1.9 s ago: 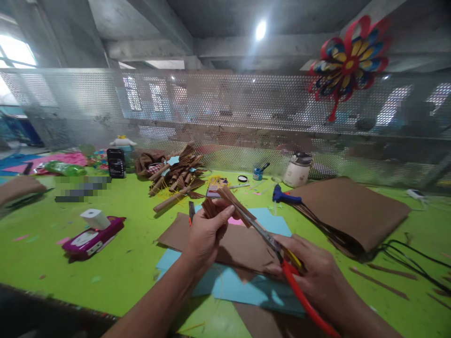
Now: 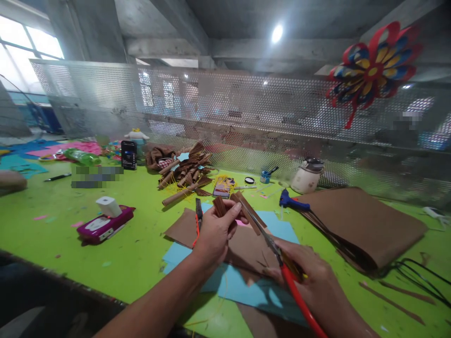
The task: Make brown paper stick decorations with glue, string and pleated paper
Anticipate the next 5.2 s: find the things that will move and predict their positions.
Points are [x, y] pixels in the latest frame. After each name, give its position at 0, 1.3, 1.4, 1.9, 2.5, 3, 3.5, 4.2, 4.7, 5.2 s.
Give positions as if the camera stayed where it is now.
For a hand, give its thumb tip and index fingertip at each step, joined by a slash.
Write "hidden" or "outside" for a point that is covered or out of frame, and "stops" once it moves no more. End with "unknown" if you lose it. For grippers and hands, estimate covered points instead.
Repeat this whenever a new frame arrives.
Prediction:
red and yellow handled scissors: [280, 257] [285, 257] [285, 255] [297, 232] [339, 261] stops
pleated brown paper piece: [248, 210] [255, 221] [252, 221] [243, 222] [241, 229] [237, 222] [257, 235] [267, 252] [271, 247] [275, 231]
folded brown paper strip: [219, 207] [229, 213] [230, 213] [229, 209] [232, 213] [229, 209] [249, 224] [257, 233] [255, 224] [260, 214]
left hand: [241, 204]/[239, 208] [251, 214]/[247, 218] [251, 214]/[247, 218] [248, 215]/[246, 210] [245, 220]/[248, 215] [242, 213]/[246, 211] [266, 231]/[268, 238] [276, 244]/[278, 246] [272, 234]/[270, 242] [280, 228]/[271, 230]
right hand: [273, 269]/[269, 245] [277, 268]/[274, 244] [278, 265]/[276, 243] [300, 238]/[297, 227] [281, 245]/[279, 240] [268, 271]/[269, 269] [338, 320]/[335, 318] [275, 237]/[277, 247] [281, 235]/[279, 240] [290, 228]/[288, 231]

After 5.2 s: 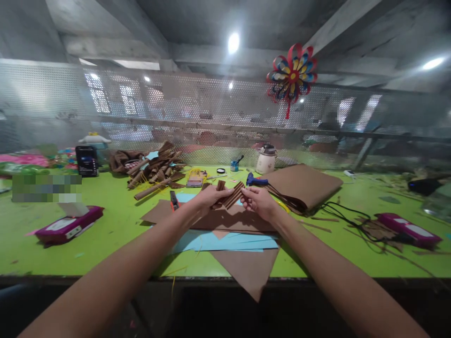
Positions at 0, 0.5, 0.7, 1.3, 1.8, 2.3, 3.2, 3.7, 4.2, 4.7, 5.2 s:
red and yellow handled scissors: [280, 203] [280, 203] [280, 203] [280, 203] [280, 203] [280, 203] [280, 203] [280, 203] [280, 203] [254, 204] [244, 192]
pleated brown paper piece: [233, 196] [229, 197] [229, 195] [233, 194] [232, 195] [232, 195] [230, 196] [233, 193] [226, 188] [225, 186] [217, 174]
folded brown paper strip: [221, 186] [217, 188] [217, 188] [219, 189] [218, 189] [217, 188] [214, 185] [214, 187] [210, 185] [208, 186] [198, 179]
left hand: [235, 192]/[231, 197] [228, 192]/[224, 198] [227, 190]/[223, 196] [230, 190]/[227, 197] [230, 191]/[227, 198] [227, 191]/[224, 198] [227, 188]/[223, 194] [227, 191]/[223, 195] [222, 188]/[221, 190] [219, 186]/[220, 188] [208, 178]/[208, 178]
right hand: [242, 190]/[243, 195] [239, 195]/[240, 199] [239, 195]/[240, 200] [235, 202]/[236, 202] [234, 201]/[234, 201] [234, 203]/[234, 203] [233, 204]/[234, 203] [236, 198]/[238, 200] [261, 179]/[265, 183] [268, 211]/[259, 199] [258, 197]/[254, 182]

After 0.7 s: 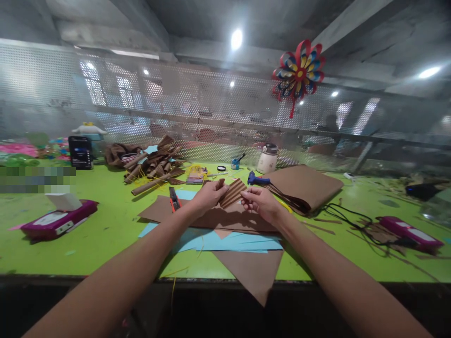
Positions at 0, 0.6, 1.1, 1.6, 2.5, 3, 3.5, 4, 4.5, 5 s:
red and yellow handled scissors: [283, 204] [283, 204] [283, 204] [283, 204] [283, 204] [283, 204] [283, 204] [262, 203] [257, 189] [218, 203]
pleated brown paper piece: [233, 193] [237, 192] [237, 193] [236, 193] [235, 194] [238, 191] [230, 186] [228, 184] [221, 170] [219, 167]
folded brown paper strip: [220, 185] [222, 186] [222, 186] [221, 185] [217, 182] [218, 184] [213, 181] [210, 183] [200, 175] [197, 173]
left hand: [231, 188]/[226, 194] [234, 188]/[231, 195] [234, 189]/[230, 196] [231, 189]/[228, 196] [231, 185]/[227, 192] [232, 189]/[227, 192] [225, 185]/[224, 187] [223, 183]/[223, 185] [211, 174]/[211, 175] [212, 172]/[210, 172]
right hand: [243, 194]/[244, 198] [240, 200]/[240, 200] [239, 199]/[238, 199] [239, 201]/[238, 201] [238, 202]/[238, 202] [241, 197]/[242, 198] [265, 178]/[269, 182] [270, 210]/[262, 198] [262, 196]/[258, 180] [235, 202]/[234, 195]

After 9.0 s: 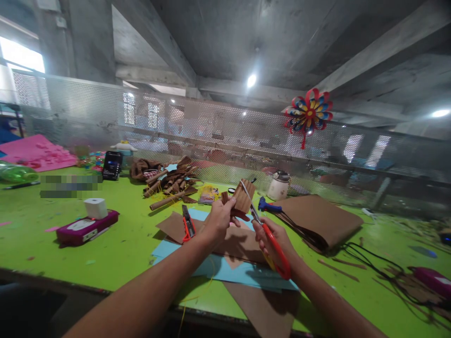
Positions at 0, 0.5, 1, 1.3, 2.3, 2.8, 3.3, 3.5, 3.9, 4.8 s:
red and yellow handled scissors: hidden [260, 226] [256, 233] [257, 231] [258, 232] [258, 231] [265, 221] [275, 221] [288, 229] [300, 235]
pleated brown paper piece: [243, 196] [243, 198] [236, 205] [238, 205] [237, 206] [238, 206] [239, 212] [239, 214] [240, 221] [248, 237]
folded brown paper strip: [225, 197] [228, 196] [219, 192] [221, 193] [220, 191] [221, 192] [223, 195] [225, 197] [232, 201] [243, 214]
left hand: [239, 199]/[238, 203] [237, 199]/[233, 208] [232, 194]/[229, 198] [236, 197]/[231, 200] [235, 196]/[230, 199] [236, 198]/[231, 199] [237, 198]/[233, 201] [239, 201]/[235, 203] [244, 211]/[242, 208] [255, 225]/[252, 226]

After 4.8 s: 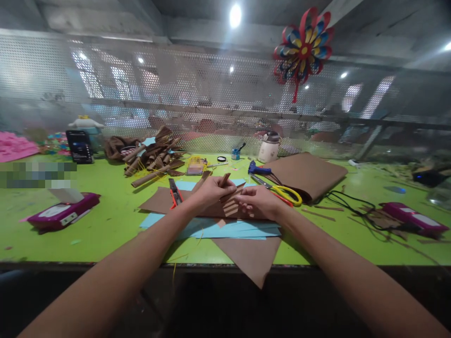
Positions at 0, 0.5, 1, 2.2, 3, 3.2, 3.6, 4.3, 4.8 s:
pleated brown paper piece: [230, 201] [239, 197] [241, 196] [241, 199] [242, 194] [242, 194] [241, 192] stops
folded brown paper strip: [224, 180] [229, 186] [232, 191] stops
left hand: [237, 189]/[235, 190] [237, 190]/[236, 198] [241, 193]/[235, 203] [238, 199]/[234, 203] [239, 193]/[237, 203] [238, 196]/[236, 204] [240, 194]/[239, 202] [239, 200]/[244, 203] [237, 200]/[245, 203]
right hand: [238, 198]/[239, 202] [242, 194]/[245, 196] [241, 191]/[244, 193] [244, 191]/[244, 192] [241, 192]/[244, 197] stops

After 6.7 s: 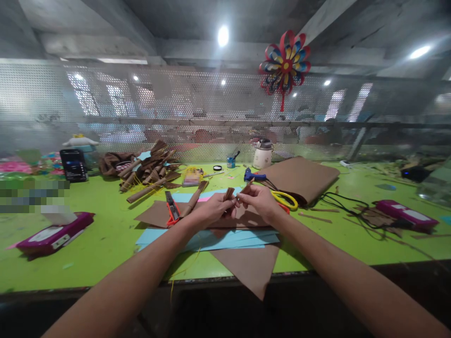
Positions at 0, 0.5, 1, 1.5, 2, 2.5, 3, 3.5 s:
pleated brown paper piece: [238, 199] [235, 202] [235, 194] [233, 191] [228, 192] [226, 192] [229, 194] [236, 196]
folded brown paper strip: [228, 194] [228, 193] [222, 189] [221, 188] [217, 185] [214, 184] [224, 193] hidden
left hand: [239, 202]/[237, 214] [234, 204]/[232, 210] [234, 196]/[232, 204] [239, 194]/[236, 196] [231, 191]/[226, 198] [224, 182]/[226, 194] [232, 199]/[233, 207] [227, 207]/[231, 204]
right hand: [237, 195]/[239, 199] [237, 200]/[235, 202] [239, 194]/[239, 196] [238, 199]/[238, 201] [229, 204]/[233, 215] [230, 205]/[231, 214] [232, 197]/[235, 200] [244, 187]/[244, 190]

